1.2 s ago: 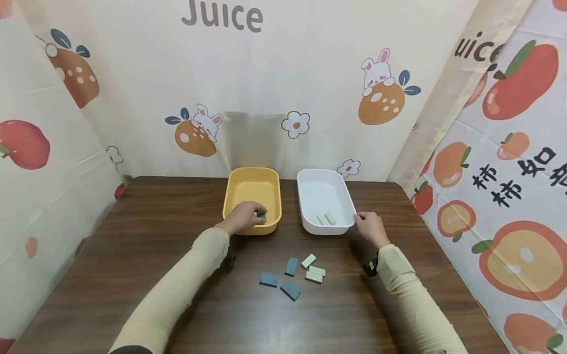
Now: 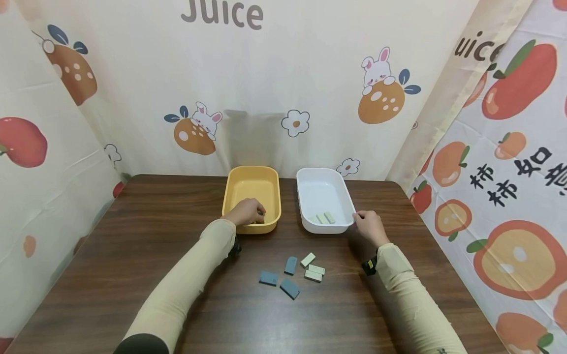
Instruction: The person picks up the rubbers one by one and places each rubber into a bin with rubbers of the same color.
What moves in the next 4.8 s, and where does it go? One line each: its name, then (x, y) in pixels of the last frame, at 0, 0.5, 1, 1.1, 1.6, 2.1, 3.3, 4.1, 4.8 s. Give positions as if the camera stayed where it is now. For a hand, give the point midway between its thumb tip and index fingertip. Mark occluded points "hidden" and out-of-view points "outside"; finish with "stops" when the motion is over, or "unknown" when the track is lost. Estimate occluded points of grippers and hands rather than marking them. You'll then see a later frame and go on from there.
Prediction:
left hand: (265, 218) (264, 210) (262, 208) (261, 209) (259, 205) (251, 202) (237, 202) (227, 202) (225, 205)

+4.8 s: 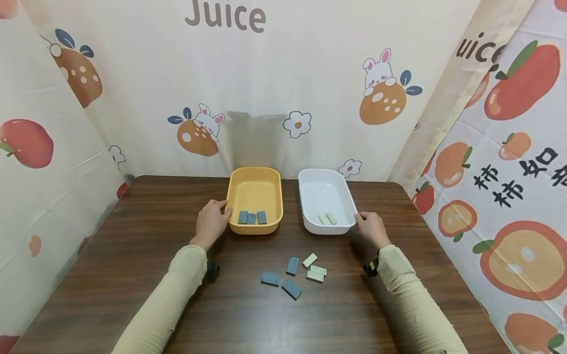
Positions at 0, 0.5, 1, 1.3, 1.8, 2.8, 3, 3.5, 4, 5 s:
right hand: (357, 218) (358, 216) (359, 212) (353, 212) (340, 217) (319, 236) (314, 242) (306, 257) (304, 264) (303, 264)

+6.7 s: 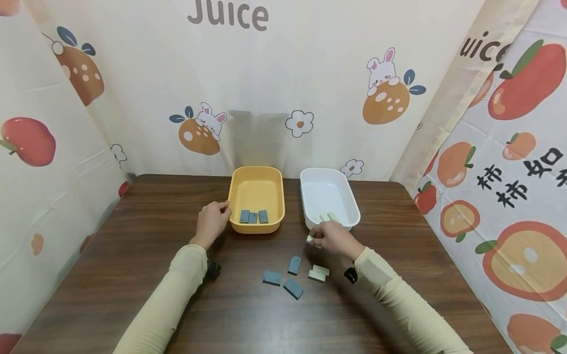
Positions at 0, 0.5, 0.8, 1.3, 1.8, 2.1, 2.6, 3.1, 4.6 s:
pale green rubber eraser: (310, 239) (313, 228) (316, 223) (320, 216) (325, 212) (328, 211) (332, 210) (334, 212) (335, 218)
right hand: (312, 243) (313, 233) (315, 227) (320, 218) (325, 214) (329, 213) (333, 212) stops

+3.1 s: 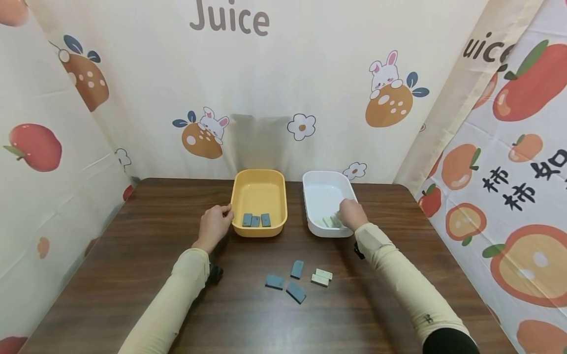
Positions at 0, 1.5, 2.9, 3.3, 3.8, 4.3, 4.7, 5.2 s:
left hand: (230, 209) (231, 209) (230, 209) (229, 209) (231, 210) (243, 216) (261, 235) (279, 266)
right hand: (343, 216) (340, 213) (362, 217) stops

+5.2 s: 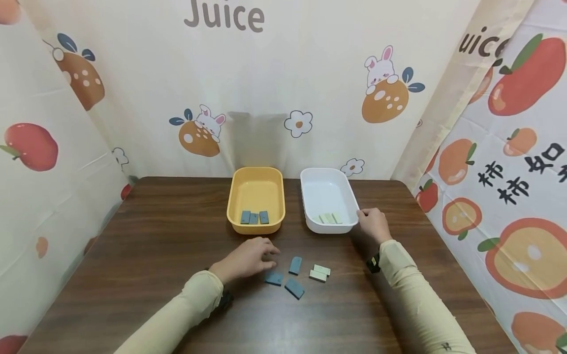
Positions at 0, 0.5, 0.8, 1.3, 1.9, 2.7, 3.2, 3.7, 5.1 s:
blue-gray rubber eraser: (273, 278) (275, 278) (275, 277) (275, 277) (272, 268) (266, 251) (260, 240) (253, 224) (248, 205)
left hand: (277, 262) (280, 280) (279, 283) (278, 281) (276, 272) (270, 255) (265, 243) (256, 225) (251, 207)

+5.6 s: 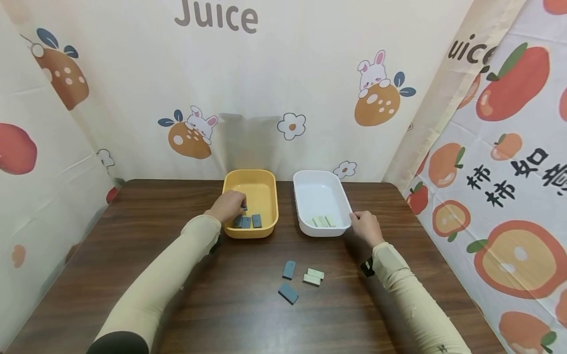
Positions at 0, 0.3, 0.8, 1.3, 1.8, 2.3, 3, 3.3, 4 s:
left hand: (243, 212) (243, 212) (242, 211) (241, 210) (243, 209) (243, 209) (236, 210) (233, 211) (223, 209)

